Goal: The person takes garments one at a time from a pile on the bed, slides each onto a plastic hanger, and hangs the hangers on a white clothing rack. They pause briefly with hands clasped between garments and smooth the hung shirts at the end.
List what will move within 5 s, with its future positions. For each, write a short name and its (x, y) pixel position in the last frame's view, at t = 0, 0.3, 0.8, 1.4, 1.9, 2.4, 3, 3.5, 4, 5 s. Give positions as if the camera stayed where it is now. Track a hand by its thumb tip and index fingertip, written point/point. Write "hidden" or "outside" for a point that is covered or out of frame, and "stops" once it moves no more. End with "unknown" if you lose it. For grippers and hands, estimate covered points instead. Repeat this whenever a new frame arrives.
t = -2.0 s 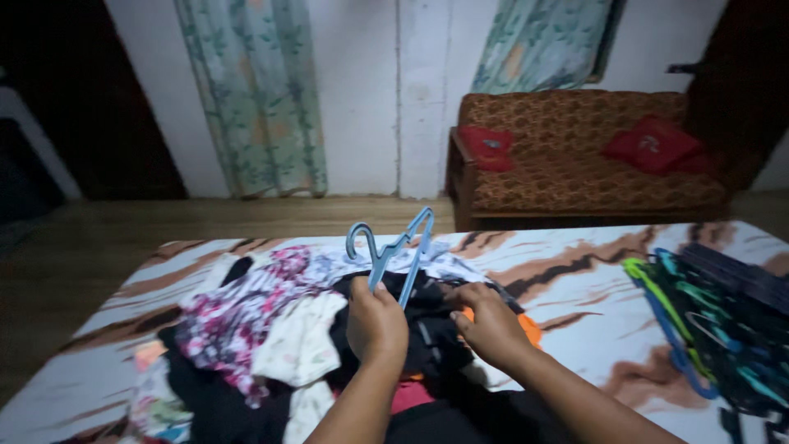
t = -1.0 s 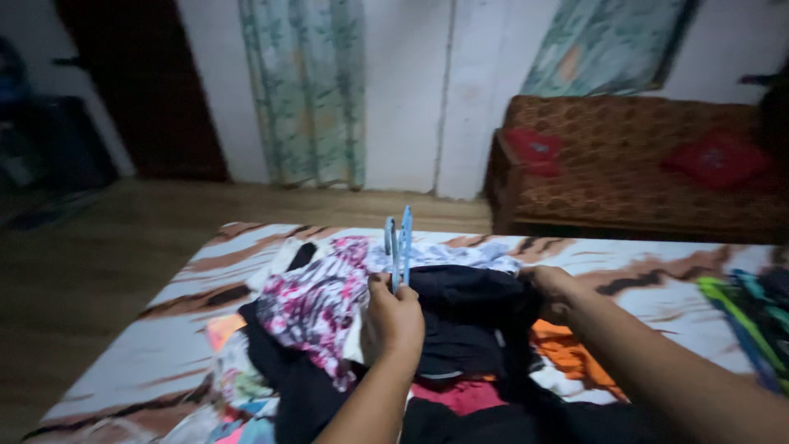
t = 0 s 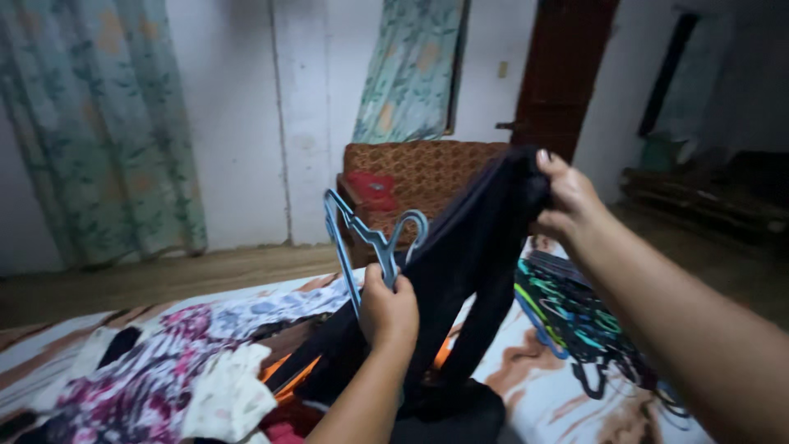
light blue plastic hanger: (370, 259) (417, 244) (605, 244) outside hidden outside outside hidden hidden hidden
black long-sleeve shirt with white seams: (462, 265) (520, 240) outside outside outside hidden hidden hidden hidden hidden
left hand: (398, 272)/(391, 270) (448, 262)/(438, 258) (635, 260)/(630, 246) unknown
right hand: (540, 151)/(527, 151) (646, 71)/(628, 68) outside outside unknown

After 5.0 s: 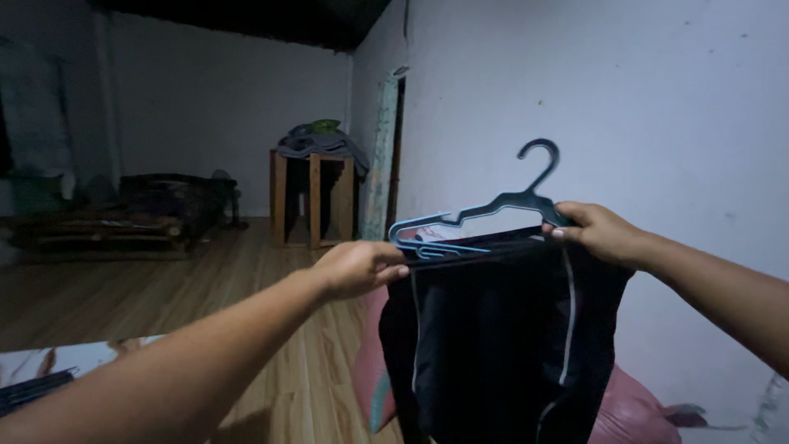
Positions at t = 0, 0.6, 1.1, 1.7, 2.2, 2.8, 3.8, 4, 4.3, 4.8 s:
light blue plastic hanger: (512, 220) (597, 218) (643, 229) (701, 116) outside outside hidden hidden hidden hidden
black long-sleeve shirt with white seams: (499, 345) (547, 355) (627, 368) (661, 312) outside outside hidden hidden hidden hidden
left hand: (406, 275)/(404, 264) (461, 242)/(459, 233) (603, 229)/(588, 219) (634, 138)/(629, 132) (717, 161)/(714, 164) outside unknown
right hand: (552, 234)/(544, 233) (642, 250)/(632, 248) (686, 261)/(673, 255) outside outside outside unknown

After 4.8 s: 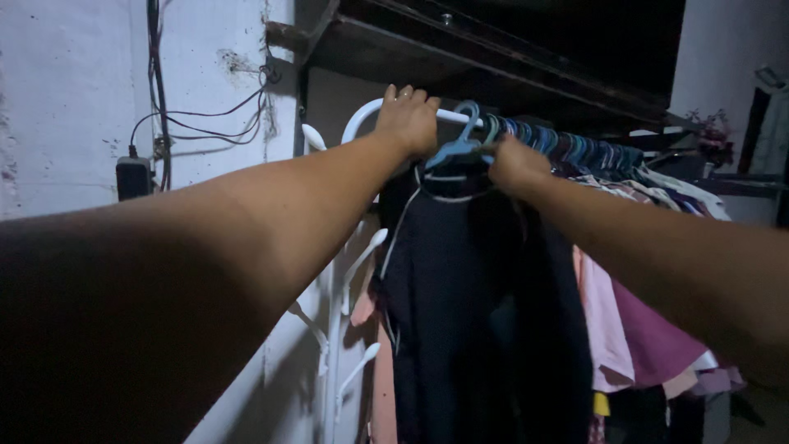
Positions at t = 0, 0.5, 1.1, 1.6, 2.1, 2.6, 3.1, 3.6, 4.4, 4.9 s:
black long-sleeve shirt with white seams: (475, 308) (459, 316) (464, 308) (452, 313) (456, 310) stops
left hand: (428, 130)/(436, 101) (439, 166)/(447, 143) (406, 241)/(404, 242) (383, 260)/(359, 239) (398, 290)/(362, 262) (441, 310)/(405, 257) (490, 367)/(483, 291) outside/(511, 366) outside outside
right hand: (499, 173)/(474, 156) (506, 199)/(484, 171) (552, 220)/(534, 203) (571, 253)/(550, 235) (578, 240)/(558, 228) (563, 269)/(548, 249) (481, 363)/(478, 313) outside/(479, 359) outside outside

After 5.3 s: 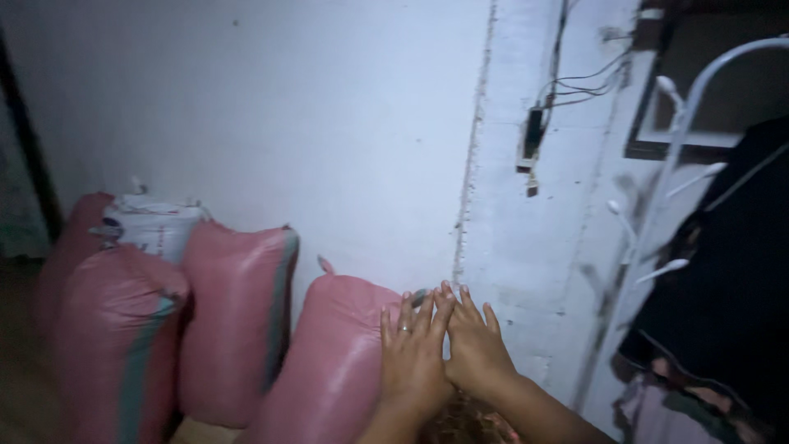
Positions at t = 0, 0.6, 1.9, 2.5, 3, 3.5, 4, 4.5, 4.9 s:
left hand: (450, 369)/(446, 292) (362, 359)/(346, 293) outside/(78, 418) outside outside unknown
right hand: (434, 354)/(437, 290) (350, 347)/(340, 294) outside/(79, 408) outside outside unknown

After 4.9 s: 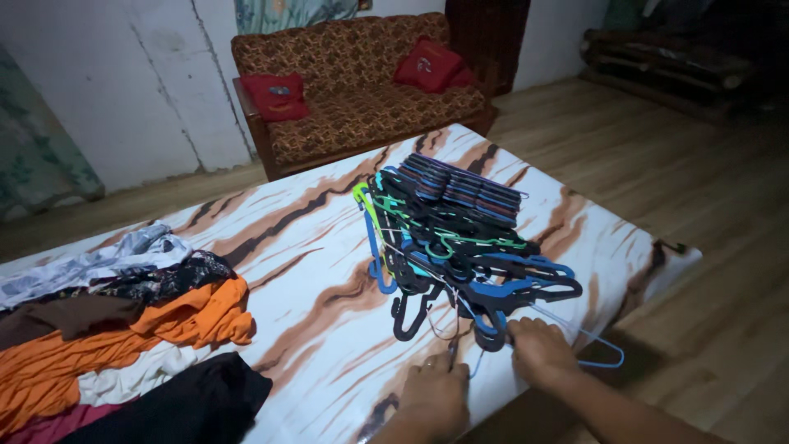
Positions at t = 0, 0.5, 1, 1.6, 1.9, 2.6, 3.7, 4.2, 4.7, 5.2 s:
thin blue wire hanger: (542, 335) (463, 361) (363, 384) (116, 342) (107, 316) outside outside outside outside outside
white shirt with blue-gray geometric print: (99, 263) (99, 263) (99, 263) (99, 263) (99, 263) (99, 263) (44, 277) (28, 289) (71, 351) (120, 346)
left hand: (457, 402)/(460, 375) (404, 374)/(398, 370) (349, 367)/(339, 367) (242, 303)/(225, 312) (151, 289)/(63, 247) outside outside outside outside outside
right hand: (519, 348)/(510, 340) (462, 359)/(458, 338) (451, 307)/(453, 282) (322, 303)/(320, 278) (259, 289)/(251, 274) (126, 324)/(127, 314) (163, 279)/(171, 258) (145, 283)/(148, 296) (182, 377)/(187, 382) (183, 272)/(196, 254)

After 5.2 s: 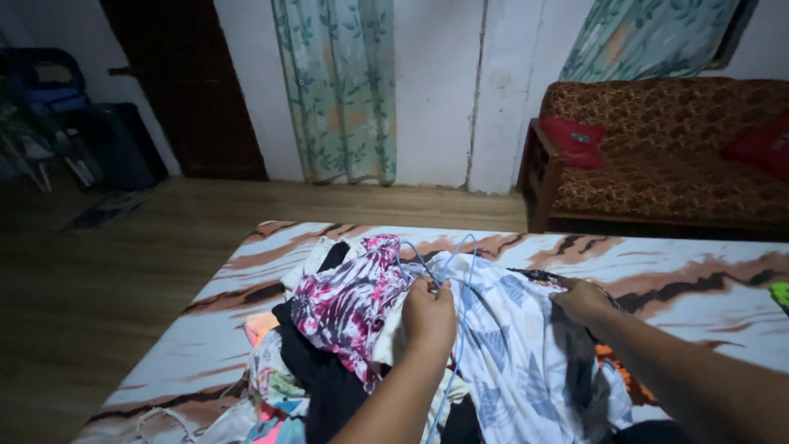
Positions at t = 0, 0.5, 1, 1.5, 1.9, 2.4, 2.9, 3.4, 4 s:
thin blue wire hanger: (454, 296) (475, 282) (558, 236) outside outside hidden hidden hidden hidden
white shirt with blue-gray geometric print: (518, 345) (535, 358) (552, 358) outside outside hidden hidden hidden hidden
left hand: (447, 285)/(437, 288) (501, 266)/(500, 273) (615, 252)/(597, 255) outside unknown
right hand: (552, 297)/(559, 283) (549, 250)/(543, 258) (623, 271)/(619, 265) outside outside unknown

